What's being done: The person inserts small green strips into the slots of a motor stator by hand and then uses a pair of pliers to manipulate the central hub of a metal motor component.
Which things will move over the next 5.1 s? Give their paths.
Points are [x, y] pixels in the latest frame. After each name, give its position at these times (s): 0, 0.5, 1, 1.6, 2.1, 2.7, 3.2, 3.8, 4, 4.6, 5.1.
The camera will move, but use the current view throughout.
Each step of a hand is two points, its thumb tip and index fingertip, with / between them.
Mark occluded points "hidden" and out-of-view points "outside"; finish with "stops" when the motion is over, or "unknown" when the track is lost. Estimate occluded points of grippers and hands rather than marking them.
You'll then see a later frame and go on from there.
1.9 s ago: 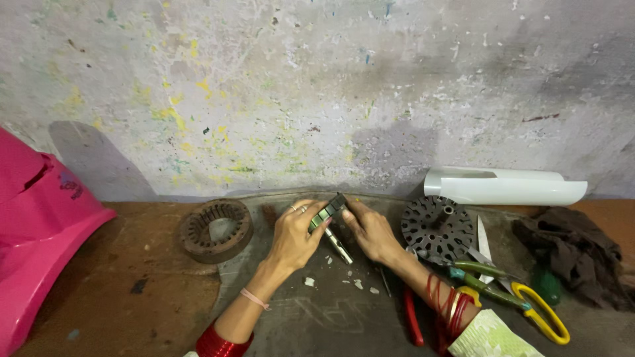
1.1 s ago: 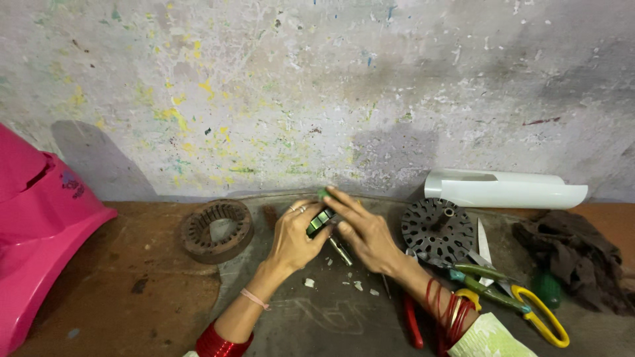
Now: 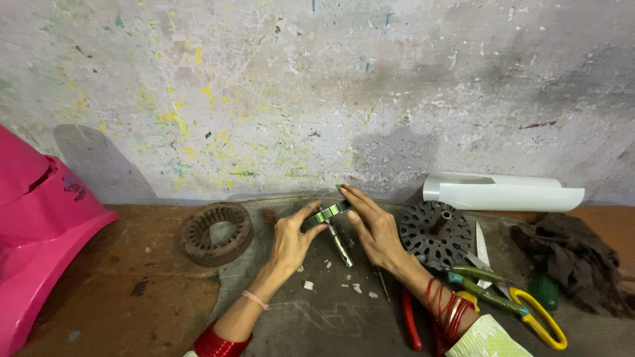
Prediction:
small green abrasive strip: [339, 187] [339, 190] [339, 188] [329, 193] [320, 201] [340, 188] [338, 186] [323, 199] [321, 199] [338, 187] [336, 187]
left hand: [326, 226]/[318, 200] [320, 222]/[309, 215] [324, 224]/[310, 202] [323, 224]/[318, 204] stops
right hand: [347, 212]/[343, 189] [347, 215]/[342, 190] [347, 214]/[343, 189] [343, 225]/[334, 200] [338, 227]/[324, 205] [344, 211]/[339, 184] [343, 212]/[338, 186] [340, 230]/[328, 202] [337, 231]/[325, 203] [346, 213]/[341, 188] [345, 215]/[339, 191]

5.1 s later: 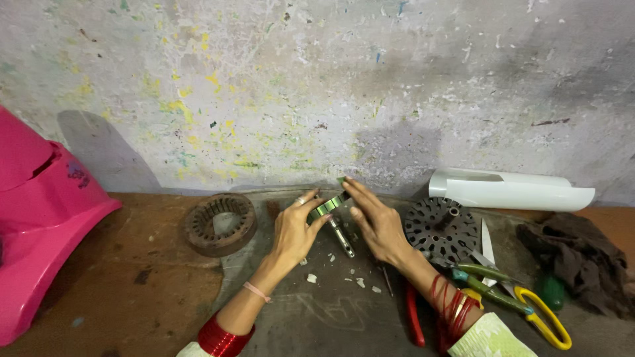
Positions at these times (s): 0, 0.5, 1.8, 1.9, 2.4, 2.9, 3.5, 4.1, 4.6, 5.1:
small green abrasive strip: [341, 180] [347, 179] [326, 192] [340, 181] [340, 181] [334, 186] [347, 180] stops
right hand: [350, 209]/[345, 184] [352, 201]/[350, 174] [342, 224]/[332, 197] [353, 211]/[344, 187] [352, 212]/[346, 186] [348, 218]/[339, 191] [352, 202]/[349, 175] stops

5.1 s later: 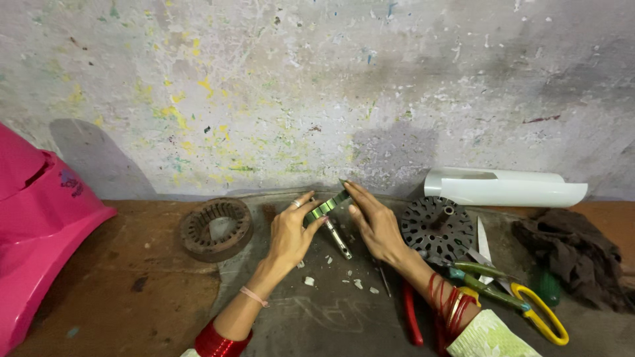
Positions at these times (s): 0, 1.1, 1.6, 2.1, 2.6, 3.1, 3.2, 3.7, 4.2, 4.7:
small green abrasive strip: [342, 182] [339, 181] [341, 189] [342, 189] [334, 189] [316, 201] [331, 189] [335, 189] [333, 187] [325, 191]
right hand: [347, 206]/[345, 179] [347, 208]/[342, 183] [345, 212]/[341, 188] [346, 211]/[344, 187] [344, 215]/[339, 189] [334, 232]/[321, 208] [342, 217]/[334, 192] [343, 212]/[337, 185] [342, 213]/[337, 188] [341, 219]/[332, 194]

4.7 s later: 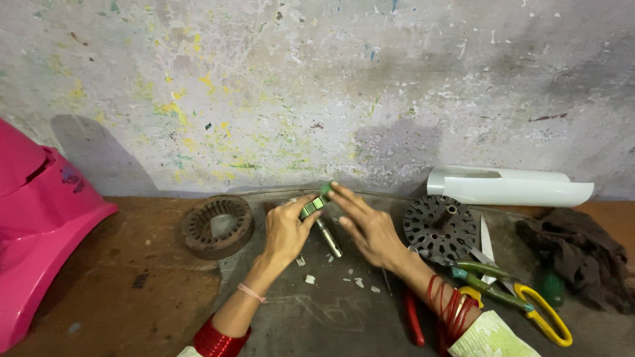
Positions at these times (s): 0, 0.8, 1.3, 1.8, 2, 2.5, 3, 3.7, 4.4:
small green abrasive strip: [326, 189] [316, 199] [325, 191] [325, 191] [315, 201] [317, 199] [312, 203] [333, 186] [325, 191]
right hand: [342, 218]/[333, 192] [335, 232]/[323, 205] [340, 221]/[330, 193] [342, 223]/[331, 194] [333, 232]/[321, 207] [333, 233]/[321, 206] [333, 236]/[317, 208] [344, 215]/[335, 188] [341, 220]/[329, 196]

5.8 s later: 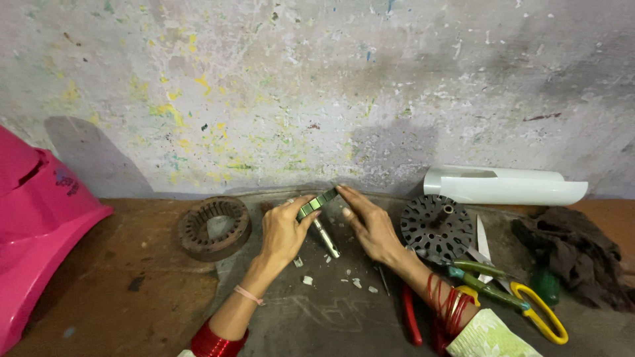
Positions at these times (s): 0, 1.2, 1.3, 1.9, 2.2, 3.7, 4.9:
small green abrasive strip: [336, 188] [333, 187] [315, 198] [309, 204] [337, 187] [324, 197] [316, 199]
left hand: [318, 214]/[312, 196] [318, 214]/[312, 196] [313, 215]/[311, 196] [314, 213]/[310, 196] [318, 213]/[312, 196] [316, 220]/[302, 178] [312, 211]/[307, 195]
right hand: [342, 210]/[337, 183] [340, 216]/[334, 188] [333, 229]/[320, 204] [330, 232]/[315, 206] [341, 209]/[338, 182] [339, 220]/[330, 202] [334, 225]/[323, 202]

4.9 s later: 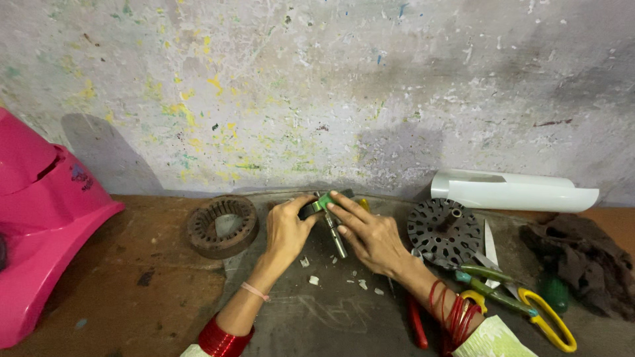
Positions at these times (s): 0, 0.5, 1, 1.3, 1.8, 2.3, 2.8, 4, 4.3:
small green abrasive strip: [323, 201] [324, 200] [323, 198] [350, 186] [346, 182] [342, 184] [350, 184] [320, 201] [344, 187]
right hand: [341, 227]/[331, 204] [343, 226]/[329, 207] [341, 228]/[332, 203] [351, 208]/[350, 182] [348, 208]/[347, 180] [352, 215]/[346, 187] [354, 210]/[356, 185] [339, 235]/[326, 207] [347, 211]/[344, 183]

